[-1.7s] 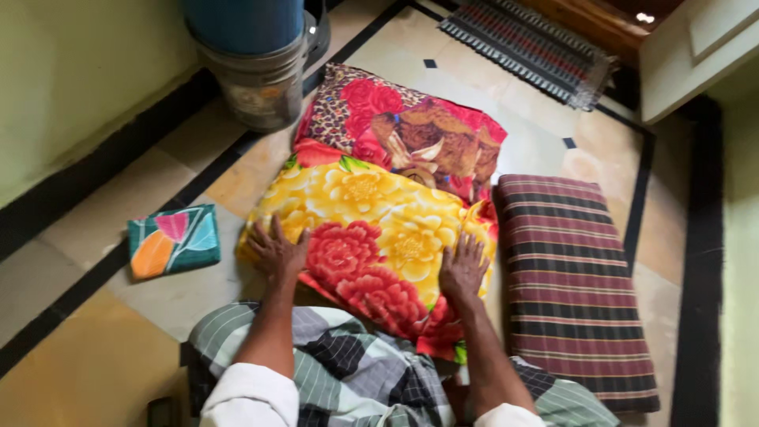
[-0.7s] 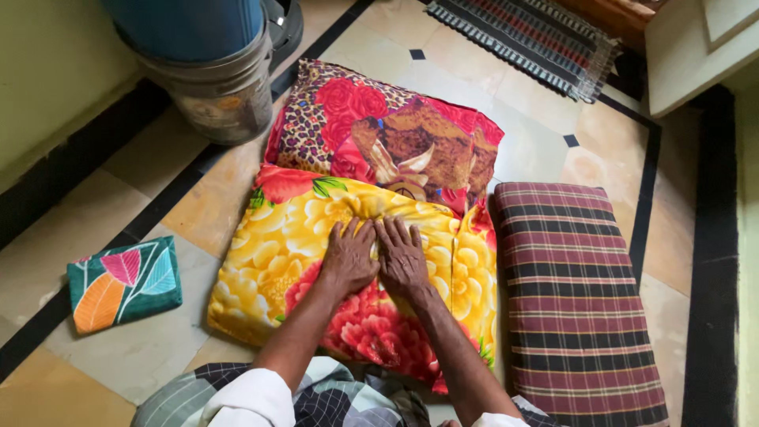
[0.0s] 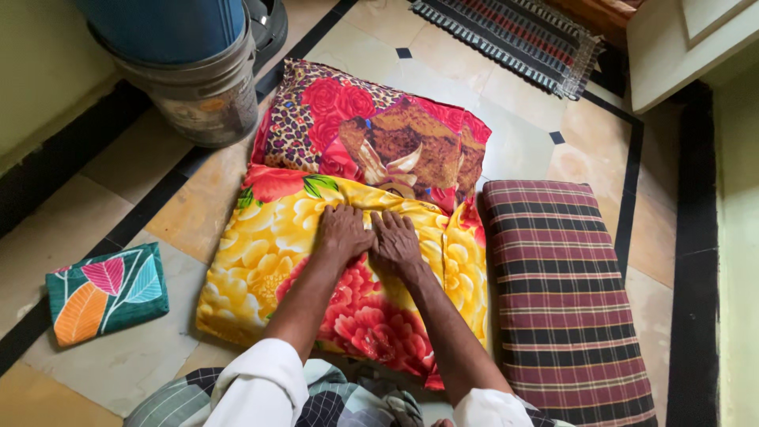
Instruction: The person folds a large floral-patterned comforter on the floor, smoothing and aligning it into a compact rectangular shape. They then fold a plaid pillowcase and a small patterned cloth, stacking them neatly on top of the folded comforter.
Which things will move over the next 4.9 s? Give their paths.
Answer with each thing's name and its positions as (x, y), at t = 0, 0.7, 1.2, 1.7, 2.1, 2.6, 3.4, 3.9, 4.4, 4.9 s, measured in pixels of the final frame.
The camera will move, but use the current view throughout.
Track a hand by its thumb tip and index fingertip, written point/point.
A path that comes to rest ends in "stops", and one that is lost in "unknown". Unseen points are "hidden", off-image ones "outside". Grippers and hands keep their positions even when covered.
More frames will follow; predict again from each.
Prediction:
yellow floral pillow: (349, 270) (349, 270) (349, 270) (361, 273) (343, 278) (343, 278) (342, 264) (348, 252) (347, 251) (349, 241)
left hand: (369, 232)/(355, 217) (314, 253)/(287, 220) (282, 261)/(238, 246) (254, 276)/(233, 248) (300, 279)/(278, 245) (331, 299)/(324, 261) (332, 335)/(342, 284) (326, 315)/(345, 274) (316, 318)/(333, 279) (262, 283)/(264, 247)
right hand: (374, 236)/(377, 211) (380, 255)/(403, 228) (362, 280)/(392, 254) (353, 311)/(383, 260) (354, 282)/(380, 249) (334, 296)/(347, 262) (410, 358)/(436, 307) (422, 320)/(436, 293) (435, 311)/(440, 290) (452, 306)/(453, 287)

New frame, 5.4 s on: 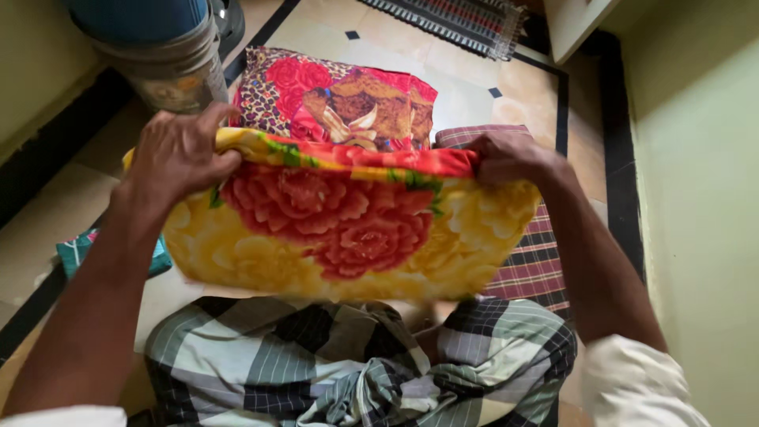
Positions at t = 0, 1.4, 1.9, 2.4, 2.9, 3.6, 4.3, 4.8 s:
left hand: (224, 158)/(225, 123) (340, 238)/(329, 211) (335, 207)/(321, 182) (332, 205)/(319, 182) (346, 179)/(329, 157) (301, 150)/(286, 139) (351, 223)/(337, 199) (253, 220)/(229, 212)
right hand: (450, 144)/(455, 114) (357, 246)/(366, 219) (358, 227)/(371, 198) (355, 213)/(368, 189) (359, 194)/(372, 174) (405, 157)/(419, 148) (360, 227)/(371, 203) (404, 230)/(417, 208)

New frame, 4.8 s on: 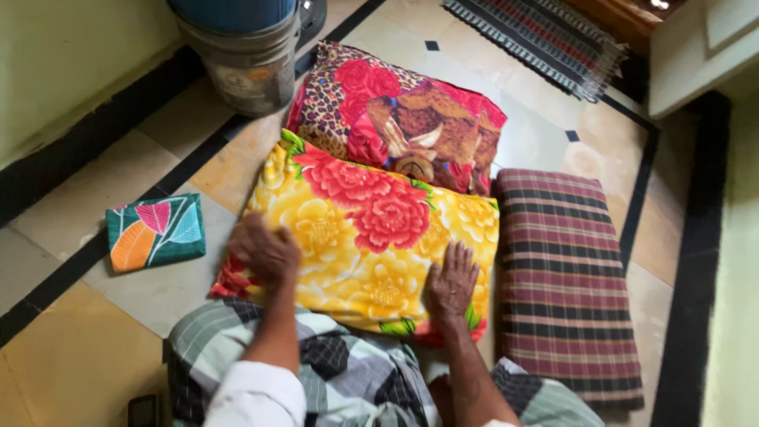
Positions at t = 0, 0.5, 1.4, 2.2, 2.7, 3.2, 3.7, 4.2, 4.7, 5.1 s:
left hand: (280, 226)/(257, 213) (376, 257)/(370, 227) (382, 225)/(377, 196) (362, 196)/(344, 170) (347, 174)/(319, 145) (328, 217)/(313, 186) (378, 255)/(381, 224) (297, 244)/(256, 218) (309, 265)/(287, 229) (325, 262)/(305, 226)
right hand: (434, 266)/(452, 244) (370, 281)/(385, 248) (383, 222)/(387, 199) (380, 207)/(393, 181) (380, 200)/(394, 175) (381, 202)/(397, 177) (380, 253)/(391, 229) (435, 271)/(469, 256) (433, 292)/(456, 268) (434, 288)/(456, 261)

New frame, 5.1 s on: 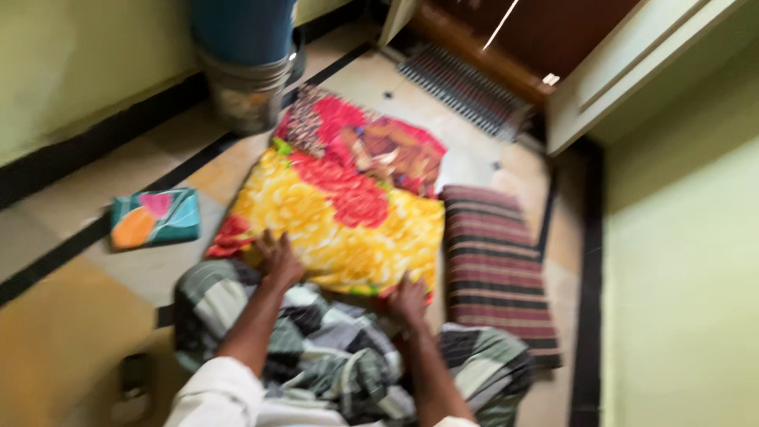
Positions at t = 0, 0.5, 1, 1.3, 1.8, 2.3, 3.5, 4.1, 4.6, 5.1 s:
left hand: (299, 261)/(283, 229) (310, 244)/(292, 215) (315, 246)/(292, 219) (318, 246)/(293, 218) (315, 259)/(294, 231) (317, 258)/(296, 225) (313, 265)/(295, 231) (312, 263)/(296, 226) (315, 267)/(298, 231) (310, 273)/(293, 239)
right hand: (392, 286)/(410, 263) (397, 268)/(414, 243) (393, 271)/(413, 240) (395, 272)/(415, 243) (400, 280)/(419, 254) (397, 291)/(417, 265) (394, 298)/(418, 275) stops

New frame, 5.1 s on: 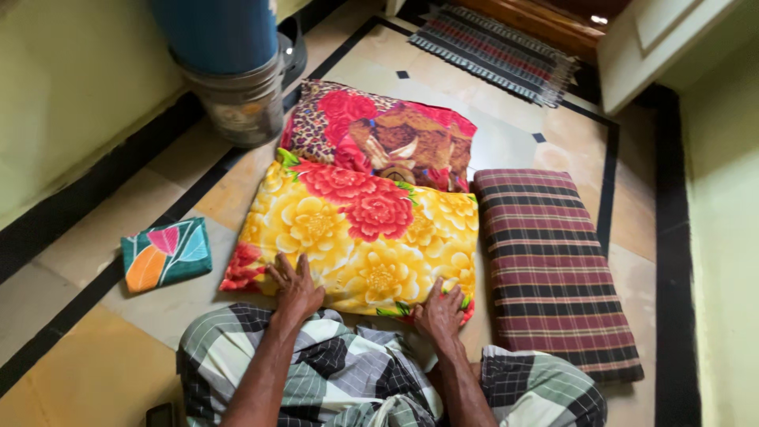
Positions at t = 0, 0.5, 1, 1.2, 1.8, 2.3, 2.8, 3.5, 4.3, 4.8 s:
left hand: (323, 288)/(301, 254) (367, 297)/(367, 290) (367, 311)/(368, 310) (389, 325)/(393, 325) (367, 256)/(355, 225) (356, 232)/(360, 204) (337, 172)/(317, 158) (381, 249)/(368, 225) (331, 258)/(293, 256) (373, 295)/(372, 298)
right hand: (417, 308)/(442, 279) (390, 278)/(407, 251) (359, 225)/(375, 203) (354, 245)/(367, 219) (400, 262)/(416, 237) (403, 230)/(407, 208) (437, 208)/(455, 196) (382, 256)/(397, 233) (436, 244)/(453, 225) (374, 196)/(386, 185)

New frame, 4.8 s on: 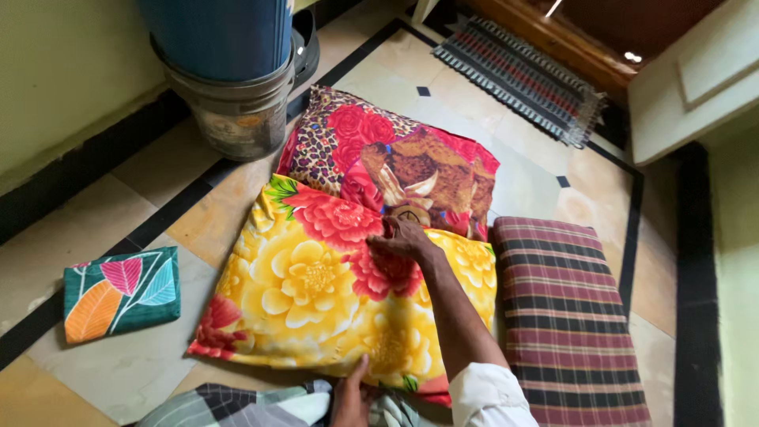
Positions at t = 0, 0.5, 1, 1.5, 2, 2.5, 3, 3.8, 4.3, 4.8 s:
yellow floral pillow: (350, 291) (348, 290) (381, 220) (365, 134) (345, 157) (359, 139) (342, 156) (348, 163) (343, 155) (352, 161)
red rose and leopard-print pillow: (391, 164) (391, 164) (391, 164) (391, 164) (391, 164) (362, 215) (350, 244) (320, 234) stops
left hand: (362, 357)/(360, 352) (374, 357)/(364, 341) (401, 319)/(394, 295) (376, 195)/(368, 195) (331, 188)/(342, 182) (357, 207)/(358, 205) (336, 240)/(336, 239) (270, 198)/(284, 201) (260, 192)/(284, 200) (274, 205)/(276, 205)
right hand: (370, 242)/(385, 225) (374, 242)/(404, 243) (426, 162)/(443, 154) (379, 162)/(395, 131) (361, 221)/(378, 173) (432, 188)/(425, 153) (396, 249)/(403, 201) (472, 238)/(457, 227) (467, 248)/(458, 245) (455, 254)/(452, 256)

